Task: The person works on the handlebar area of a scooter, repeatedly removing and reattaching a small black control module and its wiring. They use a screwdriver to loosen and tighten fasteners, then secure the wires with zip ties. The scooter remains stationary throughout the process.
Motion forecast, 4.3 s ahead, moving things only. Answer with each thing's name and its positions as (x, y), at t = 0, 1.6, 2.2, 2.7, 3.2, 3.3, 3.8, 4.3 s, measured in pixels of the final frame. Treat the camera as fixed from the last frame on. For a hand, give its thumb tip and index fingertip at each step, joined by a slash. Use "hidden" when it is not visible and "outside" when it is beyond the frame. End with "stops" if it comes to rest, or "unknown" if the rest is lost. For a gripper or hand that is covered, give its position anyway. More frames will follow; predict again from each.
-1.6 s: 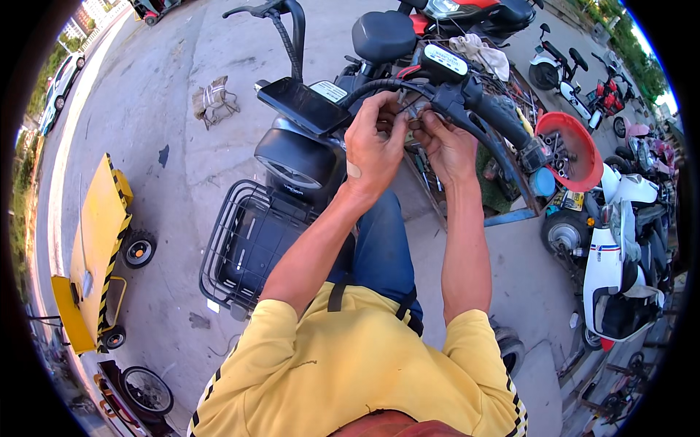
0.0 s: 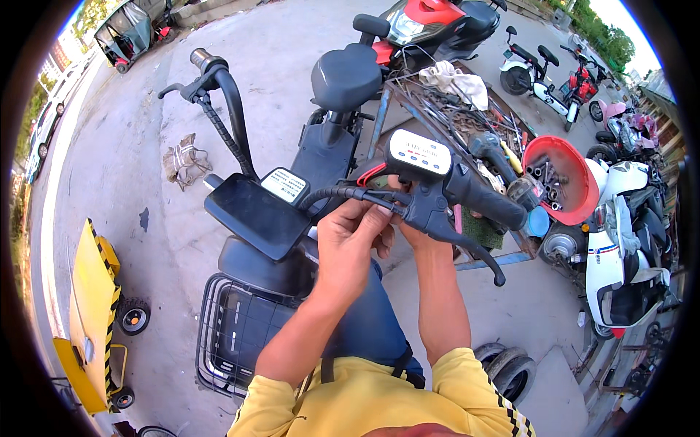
black zip tie: hidden (389, 208) (376, 209) (376, 215) (376, 210) (376, 211) (374, 213) (381, 205)
left hand: (382, 208)/(393, 206) (387, 239)/(381, 218) (370, 228)/(362, 226) (376, 226)/(368, 225) (377, 222)/(371, 221) (376, 220)/(370, 220) (375, 222)/(370, 218) (372, 227)/(371, 225)
right hand: (394, 187)/(399, 177) (397, 203)/(391, 192) (398, 206)/(390, 193) (390, 207)/(387, 196) (388, 207)/(384, 194) (390, 205)/(385, 194) (386, 205)/(382, 195) (385, 210)/(376, 204)

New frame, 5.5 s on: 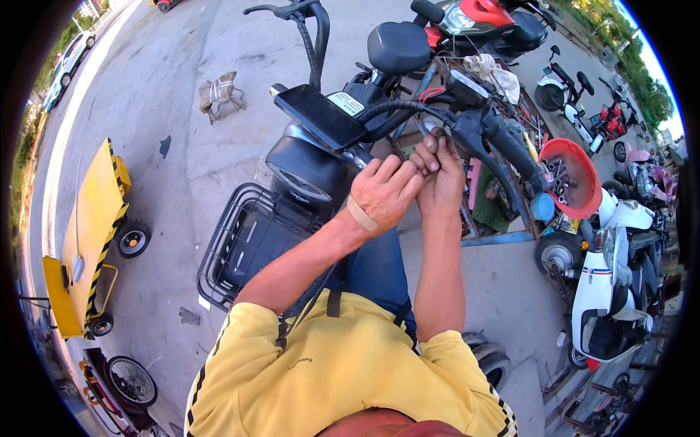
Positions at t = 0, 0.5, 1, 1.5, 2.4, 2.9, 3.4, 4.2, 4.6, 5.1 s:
small black display module with white face: (468, 88) (468, 88) (466, 89) (462, 88) (462, 87) (465, 90) (461, 84) (452, 78) (451, 79) (445, 79)
black zip tie: (424, 132) (439, 135) (439, 131) (433, 135) hidden hidden hidden (415, 160) (410, 156) (407, 156)
left hand: (405, 188)/(410, 178) (427, 108)/(427, 84) (458, 99)/(445, 89) (452, 96)/(449, 81) (461, 89)/(458, 77) (465, 95)/(459, 83) (459, 90)/(453, 81) (445, 74)/(444, 80) (437, 65)/(443, 74) (428, 64)/(436, 79)
right hand: (443, 136)/(435, 132) (443, 135)/(434, 137) (439, 135)/(431, 135) (428, 143)/(419, 144) (437, 126)/(424, 120) (421, 124)/(423, 125) (430, 133)/(417, 132) (432, 138)/(432, 133) (431, 133)/(434, 129) (430, 131)/(432, 117)

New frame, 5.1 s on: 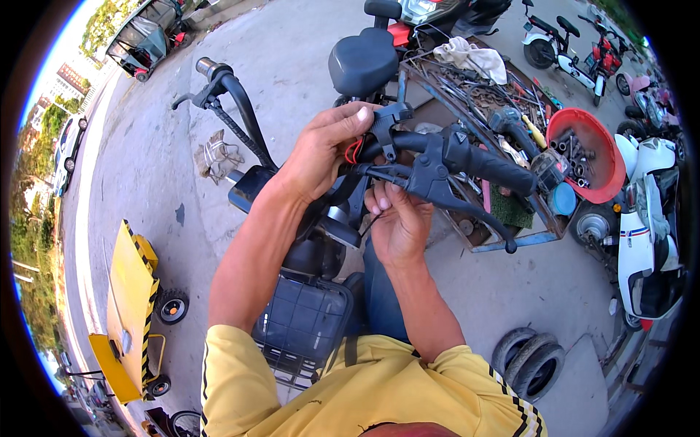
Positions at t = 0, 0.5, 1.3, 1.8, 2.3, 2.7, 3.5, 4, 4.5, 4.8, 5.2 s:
small black display module with white face: (389, 117) (391, 119) (382, 114) (380, 112) (372, 109) (366, 112) (358, 104) (354, 97) (353, 92) (357, 90) (363, 92)
black zip tie: (374, 221) (371, 227) (378, 212) (373, 204) (371, 202) (377, 211) (378, 201) (381, 196) (393, 203) (386, 173) (386, 151)
left hand: (365, 103)/(388, 111) (372, 113)/(390, 105) (371, 122)/(384, 100) (367, 118)/(380, 97) (358, 127)/(372, 92) (349, 128)/(370, 93) (336, 117)/(361, 89) (328, 104)/(366, 86) (322, 95)/(365, 87) (327, 91)/(365, 88) (339, 94)/(367, 85)
right hand: (394, 183)/(395, 163) (395, 179)/(389, 172) (396, 178)/(402, 158) (388, 174)/(396, 149) (385, 168)/(393, 146) (387, 176)/(393, 155) (383, 168)/(387, 145) (387, 172)/(387, 148) (397, 184)/(381, 170) (396, 197)/(377, 188) (400, 226)/(401, 221)

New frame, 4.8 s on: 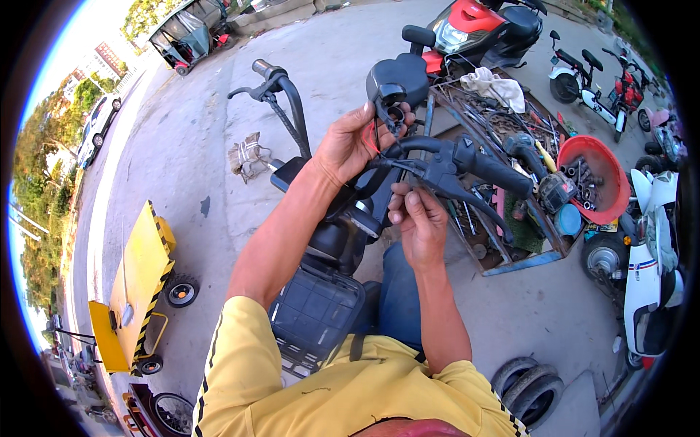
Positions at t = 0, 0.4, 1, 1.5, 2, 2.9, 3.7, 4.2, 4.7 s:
small black display module with white face: (389, 103) (394, 105) (405, 112) (405, 107) (403, 105) (371, 101) (352, 102) (341, 95) (345, 94)
black zip tie: (407, 175) (408, 155) (410, 172) hidden hidden (403, 116) (390, 142) (384, 154) (384, 155)
left hand: (366, 101)/(396, 102) (375, 104)/(397, 100) (392, 114)/(404, 100) (382, 104)/(403, 104) (377, 99)/(397, 103) (373, 124)/(374, 84) (360, 125)/(364, 86) (343, 117)/(352, 81) (343, 114)/(355, 81)
right hand: (413, 195)/(398, 187) (414, 218)/(416, 216) (426, 124)/(424, 120) (419, 122)/(423, 122) (422, 119)/(425, 115) (421, 126)/(416, 115) (386, 168)/(385, 157) (161, 418)/(157, 405) (156, 415)/(153, 399)

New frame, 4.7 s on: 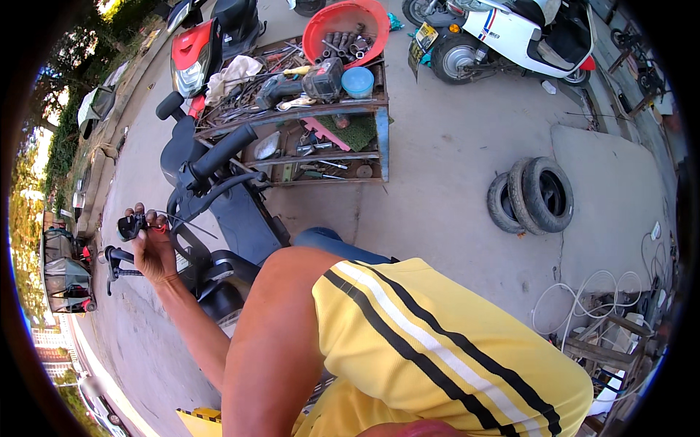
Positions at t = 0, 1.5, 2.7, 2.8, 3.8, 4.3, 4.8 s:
small black display module with white face: (132, 225) (151, 221) (155, 224) (155, 223) (156, 211) (178, 272) (190, 282)
black zip tie: (188, 224) (196, 194) (185, 199) (185, 198) (178, 217) (175, 227) (184, 236)
rusty metal scissors: hidden hidden (177, 87) (178, 83) (312, 142) (269, 233) (243, 249)
left hand: (141, 237)/(130, 211) (162, 228)/(153, 210) (163, 227)/(159, 211) (161, 227)/(159, 211) (173, 205)/(148, 198) (185, 255)/(162, 261) (196, 263)/(174, 273)
right hand: outside (201, 111)/(199, 108) (181, 82)/(181, 74) (177, 78)/(179, 69) (363, 168)/(321, 148) (286, 274)/(273, 238) (258, 288)/(257, 250)

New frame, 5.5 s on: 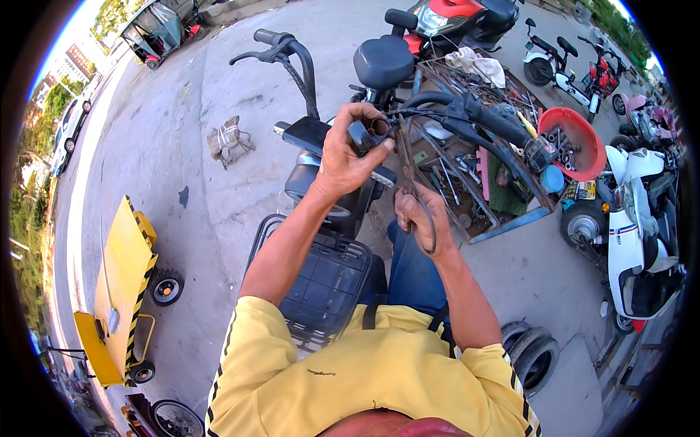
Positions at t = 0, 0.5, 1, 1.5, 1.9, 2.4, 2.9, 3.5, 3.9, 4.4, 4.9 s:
small black display module with white face: (365, 134) (376, 141) (375, 138) (365, 129) (356, 115) (404, 66) (409, 71) (398, 71) (401, 67) (414, 68) (420, 70)
black zip tie: (421, 114) (427, 114) (429, 113) (433, 114) (480, 185) (507, 240) hidden hidden hidden hidden hidden
rusty metal scissors: (410, 175) (410, 176) (407, 173) (408, 166) (448, 212) (472, 257) (486, 305) (569, 218) (569, 143) hidden hidden
left hand: (390, 143)/(375, 116) (392, 150)/(387, 122) (391, 147)/(384, 121) (386, 142)/(378, 116) (380, 130)/(371, 106) (410, 90)/(417, 66) (411, 84)/(417, 65) (400, 87)/(406, 65) (405, 76)/(400, 58) (417, 74)/(418, 61) (422, 77)/(422, 66)
right hand: (404, 197)/(398, 206) (391, 196)/(401, 198) (391, 188)/(404, 201) (388, 181)/(395, 201) (414, 235)/(444, 216) (447, 274)/(466, 266) (477, 318)/(498, 314) (564, 229)/(569, 230) (573, 145)/(577, 138) (461, 81)/(460, 74) (430, 88)/(428, 89)

